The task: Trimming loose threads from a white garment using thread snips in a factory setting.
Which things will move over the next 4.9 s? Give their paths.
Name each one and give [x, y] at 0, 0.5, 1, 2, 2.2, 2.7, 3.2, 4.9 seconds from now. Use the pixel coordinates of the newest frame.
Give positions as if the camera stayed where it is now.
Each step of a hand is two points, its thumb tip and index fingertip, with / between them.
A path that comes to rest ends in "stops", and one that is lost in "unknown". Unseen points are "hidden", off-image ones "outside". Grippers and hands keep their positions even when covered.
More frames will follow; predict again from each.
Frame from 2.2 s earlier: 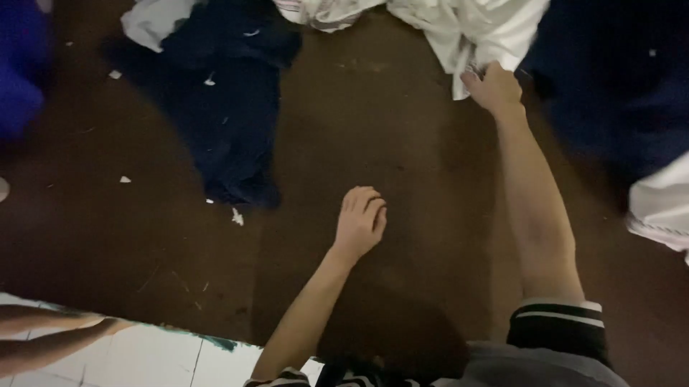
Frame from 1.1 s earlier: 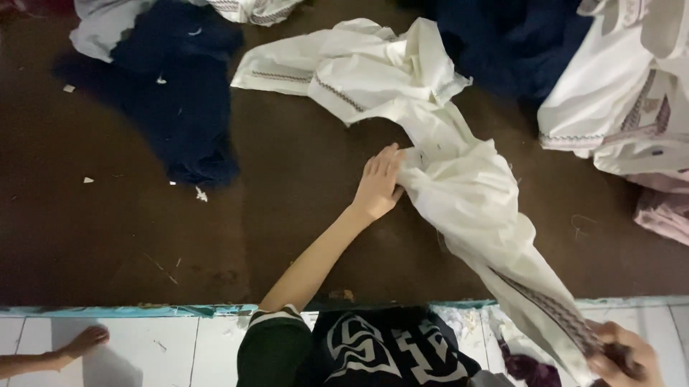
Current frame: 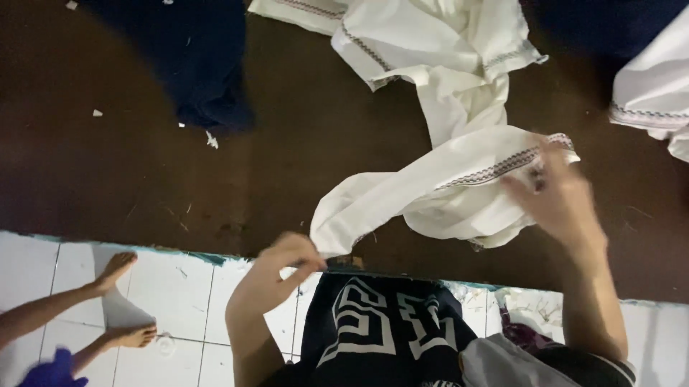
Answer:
white garment with zigzag trim: [452, 134] [476, 145] [450, 90] [379, 173] [372, 147] [357, 94] [349, 94] [350, 49]
dark thread snips: [537, 181] hidden hidden hidden hidden [383, 258] hidden hidden
left hand: [314, 260]/[321, 258] [386, 76]/[393, 63] [230, 136]/[237, 134] [193, 80]/[195, 85] unknown
right hand: [513, 181]/[530, 144] [649, 272]/[651, 253] [576, 195]/[572, 180] [567, 153]/[541, 148] unknown

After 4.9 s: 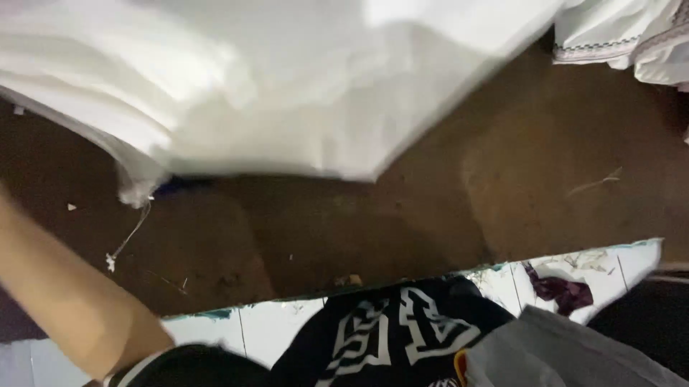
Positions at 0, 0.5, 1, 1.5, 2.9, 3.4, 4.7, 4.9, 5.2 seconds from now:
white garment with zigzag trim: [285, 75] [310, 105] [296, 120] [294, 125] [294, 125] [294, 125] [305, 116] [300, 117] [295, 114]
dark thread snips: hidden [573, 158] [549, 200] [448, 194] [423, 199] [553, 316] [514, 194] [505, 201] [546, 258]
left hand: [33, 40]/[34, 22] [63, 194]/[65, 190] [195, 184]/[170, 172] [386, 181]/[379, 178] [395, 203]/[391, 205] [403, 219]/[402, 212] [472, 185]/[470, 185] [464, 178]/[462, 179] [457, 173]/[457, 173]

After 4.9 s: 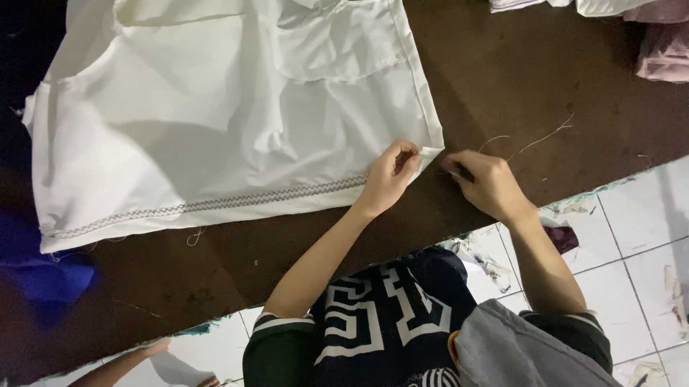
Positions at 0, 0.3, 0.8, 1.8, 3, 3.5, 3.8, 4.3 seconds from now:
dark thread snips: [463, 172] [509, 226] [432, 173] [477, 181] [484, 162] [427, 179] [431, 184] [432, 182]
left hand: [418, 155]/[417, 155] [411, 151]/[412, 150] [413, 153]/[414, 149] [406, 167]/[419, 166] [412, 164]/[413, 160] [409, 160]/[406, 162] stops
right hand: [450, 173]/[442, 162] [495, 231]/[484, 235] [415, 171]/[419, 164] [454, 178]/[448, 192] [457, 168]/[483, 145] [421, 190]/[434, 180] [427, 190]/[435, 185] [424, 188]/[431, 185]

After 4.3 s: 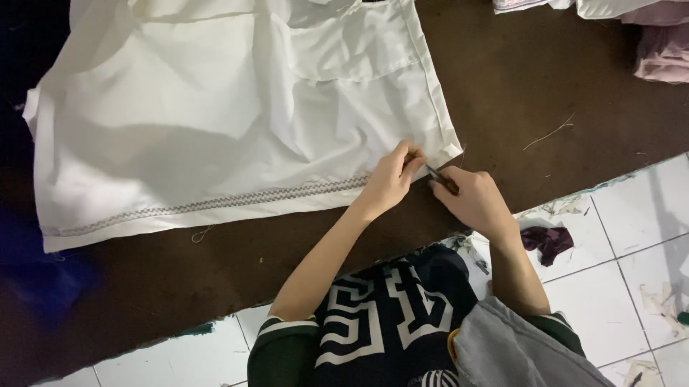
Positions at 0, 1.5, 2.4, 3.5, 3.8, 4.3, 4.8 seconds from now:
white garment with zigzag trim: [242, 118] [241, 114] [243, 115] [283, 131] [287, 131] stops
dark thread snips: [442, 180] [501, 188] [514, 184] [535, 233] [544, 231] [547, 249] [504, 228]
left hand: [425, 159]/[420, 161] [452, 161]/[452, 161] [472, 188]/[468, 188] [491, 217]/[493, 225] [517, 330]/[537, 317] [428, 191]/[421, 155] [464, 182]/[481, 146]
right hand: [436, 185]/[441, 183] [484, 193]/[497, 179] [495, 185]/[505, 171] [518, 236]/[520, 248] [522, 227]/[538, 196] [525, 243]/[526, 233] [484, 218]/[492, 220]

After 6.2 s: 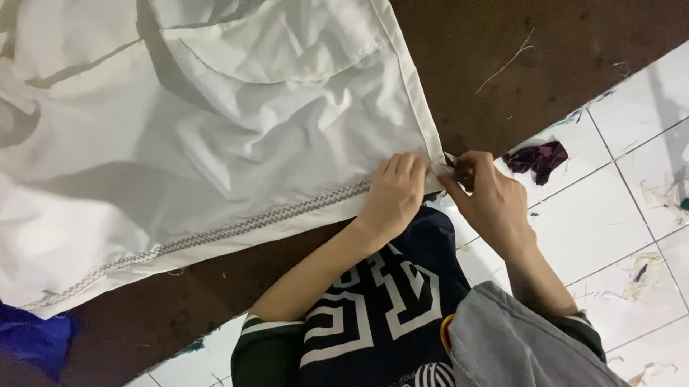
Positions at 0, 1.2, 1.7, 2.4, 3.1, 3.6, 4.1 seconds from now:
white garment with zigzag trim: [205, 134] [182, 156] [184, 171] [185, 166] [194, 169] [183, 190] [170, 204]
dark thread snips: [460, 170] [447, 159] [421, 127] [429, 125] [430, 127] [307, 230] [288, 221]
left hand: [419, 170]/[419, 174] [465, 253]/[451, 242] [274, 227]/[258, 213] [273, 206]/[274, 209] [245, 226]/[247, 228] [253, 230]/[252, 232] [251, 234]/[249, 230]
right hand: [440, 180]/[465, 163] [422, 164]/[440, 140] [397, 126]/[417, 115] [414, 117]/[426, 111] [417, 121]/[431, 117] [303, 240]/[301, 222] [287, 233]/[294, 217]

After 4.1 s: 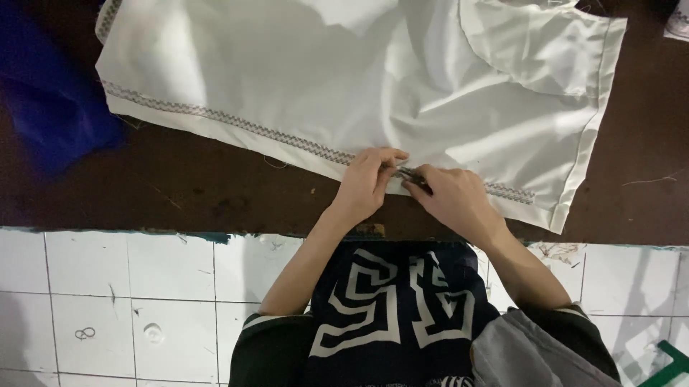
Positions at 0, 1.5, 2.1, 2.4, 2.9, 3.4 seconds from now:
white garment with zigzag trim: [355, 91] [386, 89] [380, 82] [384, 90] [391, 95] [467, 83]
dark thread snips: [415, 178] [552, 173] [416, 166] [431, 165] [567, 157] hidden
left hand: [394, 166]/[402, 160] [393, 153]/[400, 154] [394, 154]/[398, 155] [381, 172]/[385, 169] [297, 189]/[279, 171] [382, 180]/[387, 176]
right hand: [409, 187]/[419, 179] [537, 162]/[552, 153] [416, 178]/[427, 167] [428, 174]/[435, 167] [547, 156]/[568, 149] unknown

